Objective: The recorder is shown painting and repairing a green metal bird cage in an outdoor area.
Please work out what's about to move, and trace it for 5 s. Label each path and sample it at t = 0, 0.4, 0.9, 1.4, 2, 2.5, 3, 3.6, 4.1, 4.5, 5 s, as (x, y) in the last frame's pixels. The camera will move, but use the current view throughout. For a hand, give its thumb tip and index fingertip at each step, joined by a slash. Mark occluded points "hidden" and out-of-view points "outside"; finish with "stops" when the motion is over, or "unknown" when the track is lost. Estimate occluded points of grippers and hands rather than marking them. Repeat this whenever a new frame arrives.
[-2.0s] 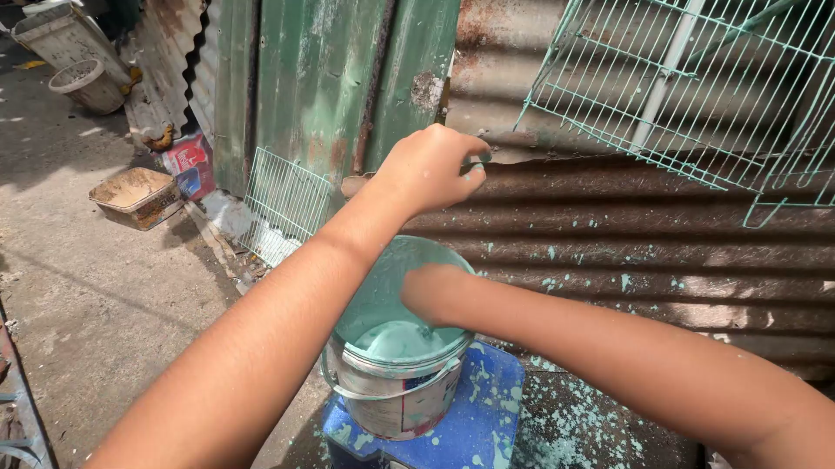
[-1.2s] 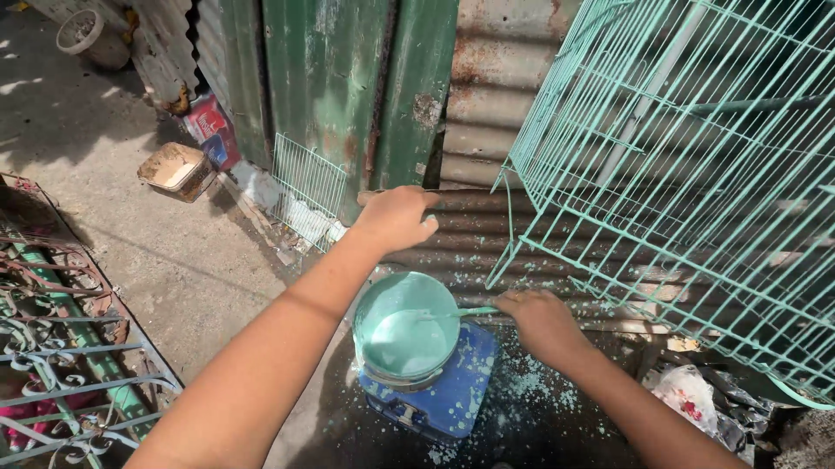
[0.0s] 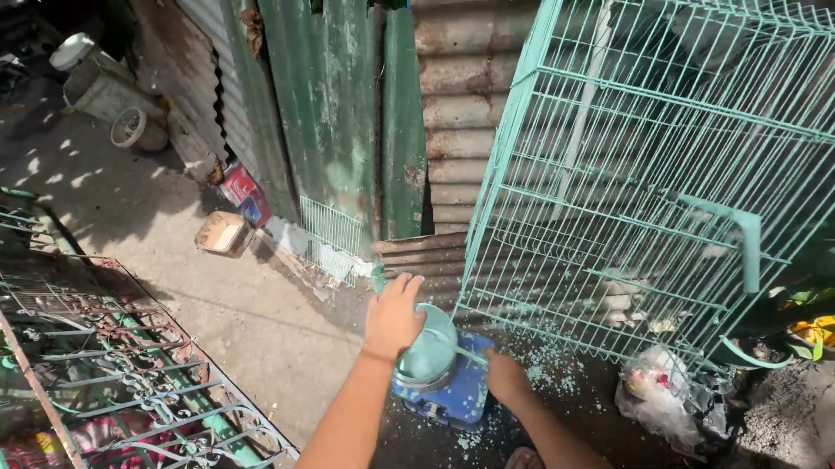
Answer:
green paint-covered toothbrush: (467, 353) (503, 343) (508, 392) (545, 389) (592, 367) (691, 311) (756, 197) (791, 171) (822, 229) (803, 271) (734, 259)
green wire bird cage: (639, 189) (639, 189) (639, 189) (639, 189) (639, 189) (639, 189) (623, 219) (620, 206) stops
left hand: (422, 314)/(417, 277) (420, 306)/(415, 265) (431, 327)/(429, 279) (431, 311)/(424, 264) (414, 273)/(403, 222) (492, 210)/(481, 141) (594, 122)/(565, 59) (653, 141)/(620, 55) (656, 180)/(645, 90) (592, 190)/(586, 102) (561, 196)/(541, 123)
right hand: (489, 375)/(485, 351) (532, 377)/(533, 361) (563, 432)/(551, 405) (622, 428)/(599, 401) (660, 420)/(640, 406) (764, 393)/(736, 372) (831, 256)/(797, 241) outside/(829, 218) outside outside/(824, 317) (802, 323)/(770, 299)

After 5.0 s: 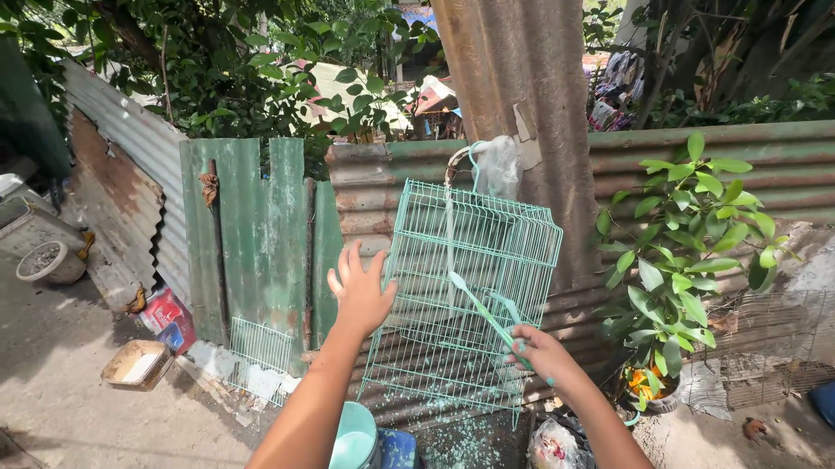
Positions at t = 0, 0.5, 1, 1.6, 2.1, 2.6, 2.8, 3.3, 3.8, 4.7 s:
green paint-covered toothbrush: (488, 317) (419, 391) outside outside (381, 452) (388, 447) (384, 440) (377, 443) outside outside
small mint-green paint bucket: (355, 438) (355, 438) (355, 438) (355, 438) (355, 438) (345, 427) (337, 422) (311, 450) outside outside
left hand: (393, 286)/(382, 254) (338, 343)/(323, 309) (290, 462)/(268, 433) outside/(264, 461) outside (317, 468)/outside (314, 452)/(312, 461) (311, 454)/(300, 460) outside outside
right hand: (516, 344)/(508, 336) (448, 413)/(437, 398) outside outside outside/(390, 457) (407, 464)/(398, 453) (403, 460)/(396, 448) (404, 462)/(392, 452) outside outside

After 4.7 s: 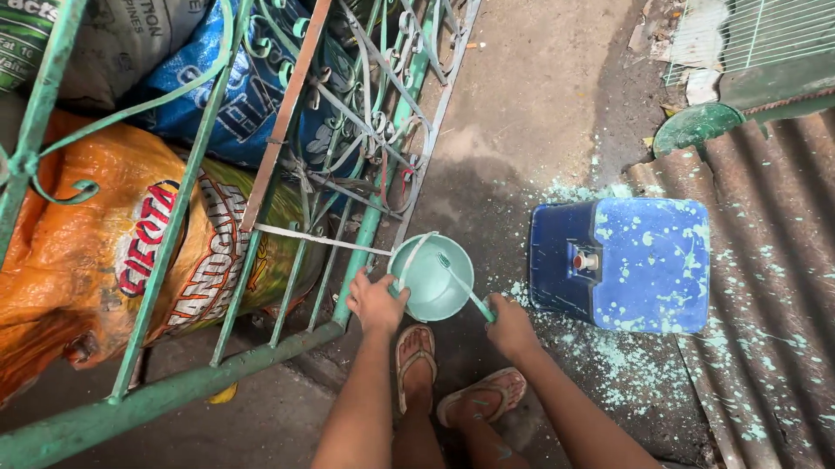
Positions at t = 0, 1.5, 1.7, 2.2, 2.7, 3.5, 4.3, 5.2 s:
green paint-covered toothbrush: (467, 289) (546, 311) (586, 337) (564, 388) (429, 318) (408, 285) hidden hidden
small mint-green paint bucket: (432, 276) (425, 313) stops
left hand: (408, 293)/(396, 281) (373, 292)/(356, 262) (390, 302)/(376, 268) (453, 295)/(442, 254) (369, 273)/(353, 243) (362, 272)/(347, 249) (750, 348)/(714, 211) unknown
right hand: (489, 325)/(490, 305) (567, 365)/(576, 334) (579, 394)/(601, 374) (563, 449)/(584, 431) (446, 361)/(453, 335) (416, 321)/(429, 296) outside unknown

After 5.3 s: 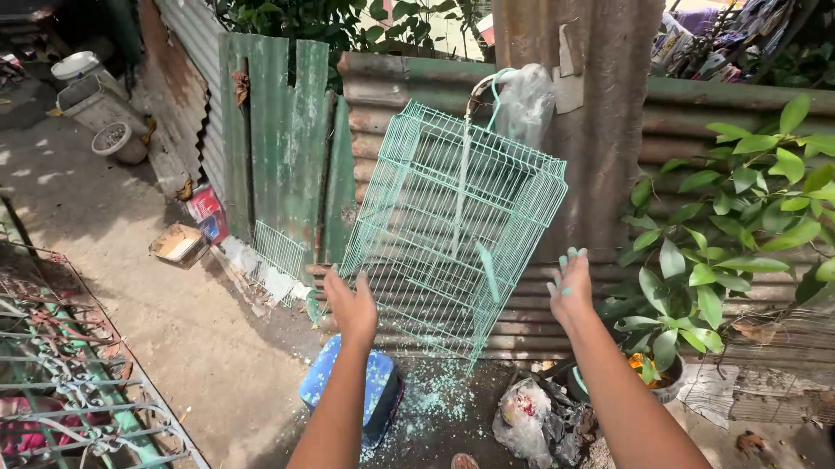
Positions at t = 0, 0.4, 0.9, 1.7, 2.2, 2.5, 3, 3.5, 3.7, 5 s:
green wire bird cage: (450, 232) (433, 229) (429, 225) (419, 218) (420, 220) (425, 212) (425, 214) (439, 226) (447, 231) (444, 232)
left hand: (359, 275)/(330, 270) (384, 254)/(348, 254) (398, 255)/(366, 251) (404, 261)/(373, 256) (404, 262)/(372, 258) (397, 266)/(374, 262) (393, 273)/(373, 265) (373, 281)/(352, 265) (347, 282)/(323, 269) (332, 281)/(339, 280)
right hand: (583, 251)/(568, 247) (576, 238)/(541, 235) (565, 236)/(542, 234) (530, 248)/(528, 256) (546, 245)/(532, 242) (532, 253)/(527, 243) (531, 258)/(526, 257) (519, 277)/(509, 282) (513, 281)/(504, 283) (527, 216)/(553, 209)

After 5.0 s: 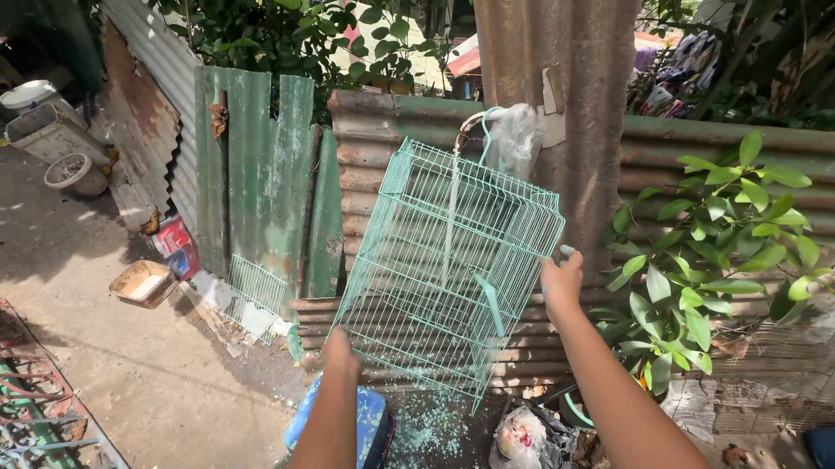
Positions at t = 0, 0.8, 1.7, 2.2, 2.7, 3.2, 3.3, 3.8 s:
green wire bird cage: (447, 267) (459, 265) (440, 258) (435, 245) (362, 268) (313, 380) (309, 393) (330, 396)
left hand: (342, 324)/(348, 321) (349, 315)/(351, 317) (338, 305)/(327, 324) (315, 274)/(291, 293) (180, 327)/(183, 362) outside outside outside
right hand: (544, 257)/(566, 249) (569, 204)/(559, 203) (550, 194)/(536, 202) (545, 175)/(530, 181) (473, 187)/(464, 190) (410, 275)/(398, 278) (408, 282)/(397, 289) (417, 303)/(409, 312)

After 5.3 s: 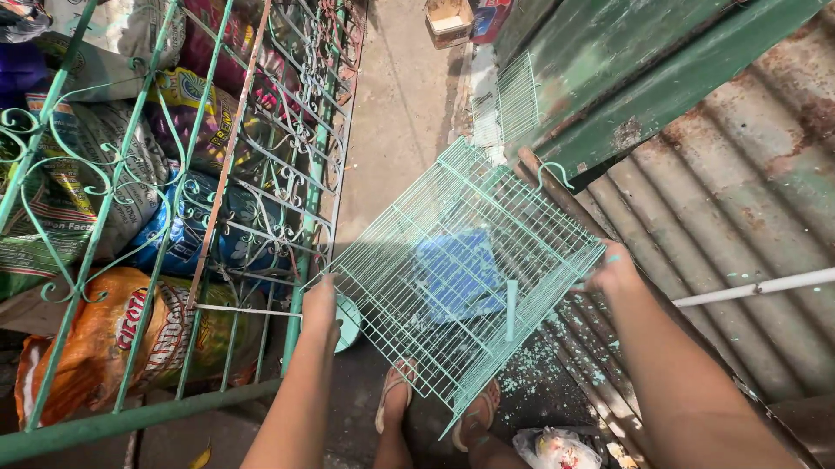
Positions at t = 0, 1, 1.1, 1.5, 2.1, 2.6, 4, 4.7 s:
green wire bird cage: (459, 271) (477, 271) (477, 275) (484, 273) (480, 274) (486, 265) (478, 258) (495, 254)
left hand: (333, 273)/(336, 277) (357, 248)/(352, 250) (357, 244)/(353, 246) (368, 252)/(367, 251) (373, 252)/(371, 254) (382, 244)/(373, 243) (378, 265)/(384, 274) (390, 255)/(395, 264)
right hand: (594, 241)/(579, 241) (618, 256)/(601, 265) (619, 256)/(601, 265) (628, 258)/(607, 266) (602, 263)/(624, 253) (550, 300)/(579, 279) (402, 287)/(429, 239) (500, 215)/(525, 212)

